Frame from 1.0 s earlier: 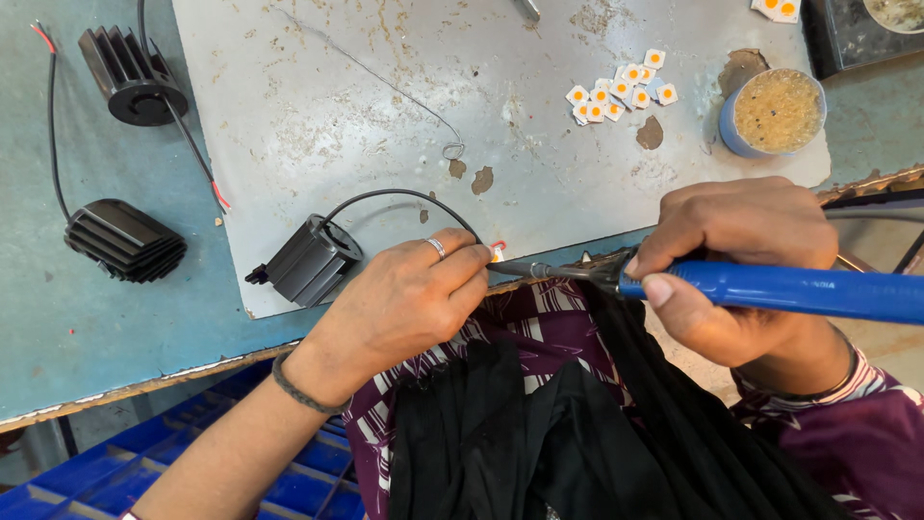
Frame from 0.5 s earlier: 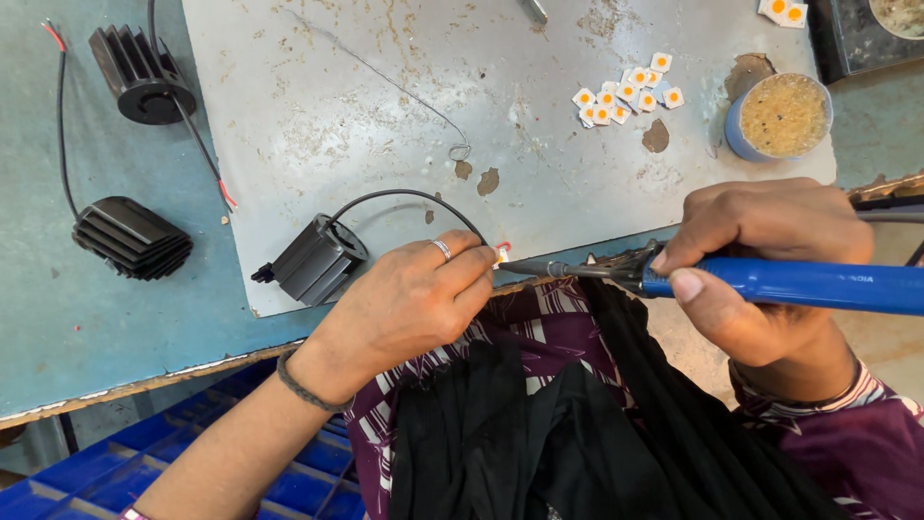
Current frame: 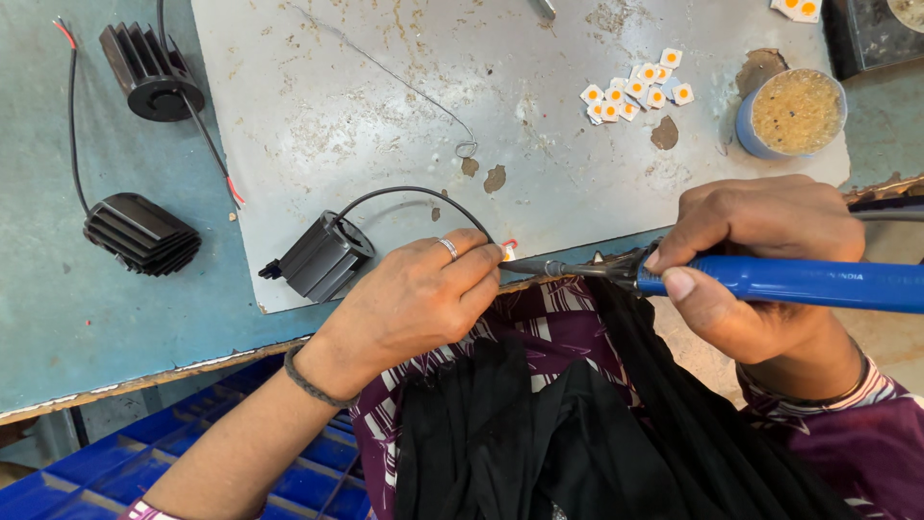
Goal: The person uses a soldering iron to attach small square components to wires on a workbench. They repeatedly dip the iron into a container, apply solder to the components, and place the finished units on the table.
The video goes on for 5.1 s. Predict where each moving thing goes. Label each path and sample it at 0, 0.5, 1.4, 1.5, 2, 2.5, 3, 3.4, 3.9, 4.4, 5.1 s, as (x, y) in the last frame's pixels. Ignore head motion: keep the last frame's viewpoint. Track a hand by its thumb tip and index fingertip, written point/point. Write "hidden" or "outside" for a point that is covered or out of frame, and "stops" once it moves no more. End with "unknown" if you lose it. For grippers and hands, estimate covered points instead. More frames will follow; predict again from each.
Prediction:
blue-handled soldering iron: (707, 277) (726, 273) (723, 273) (719, 275) (726, 276) (723, 266) (730, 268) (718, 270) (789, 242) (550, 217) (529, 202)
white and orange square LED chip: (507, 253) (508, 255) (507, 254) (507, 254) (508, 255) (511, 250) (510, 253) (510, 254) (510, 257) (502, 261) (486, 258)
left hand: (475, 293)/(484, 272) (475, 293)/(484, 272) (474, 292)/(485, 270) (474, 291)/(486, 271) (481, 289)/(491, 265) (482, 283)/(495, 258) (488, 281)/(494, 263) (490, 280)/(494, 265) (489, 279)/(492, 264) (480, 277)/(486, 257) (479, 287)/(479, 269)
right hand: (665, 266)/(677, 258) (703, 264)/(705, 255) (694, 267)/(699, 255) (693, 267)/(696, 255) (703, 269)/(705, 258) (688, 258)/(690, 250) (692, 259)/(695, 251) (673, 259)/(677, 248) (830, 238)/(797, 211) (520, 261)/(530, 244) (503, 261)/(506, 227)

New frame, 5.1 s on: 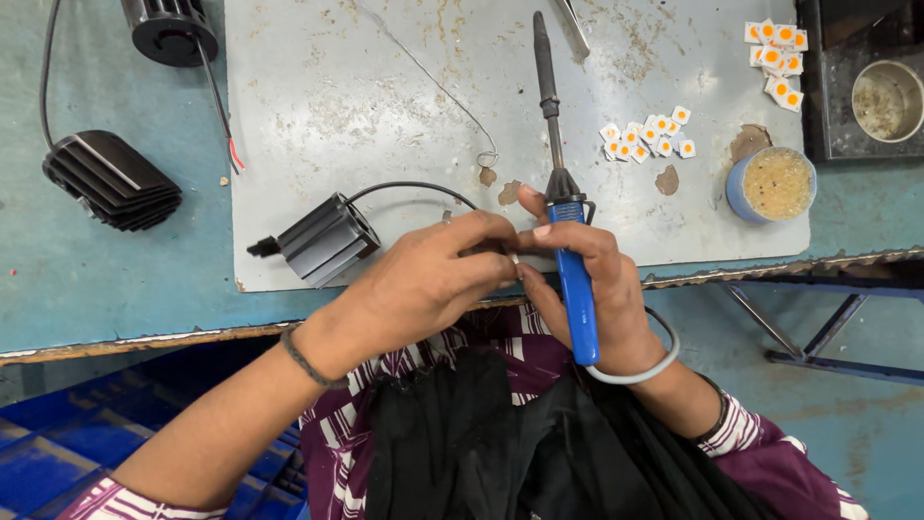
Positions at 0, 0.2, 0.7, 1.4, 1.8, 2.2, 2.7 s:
left hand: (502, 288)/(507, 270) (498, 291)/(500, 276) (493, 284)/(489, 273) (480, 283)/(492, 262) (487, 279)/(493, 264) (493, 282)/(493, 271) (498, 276)/(495, 264)

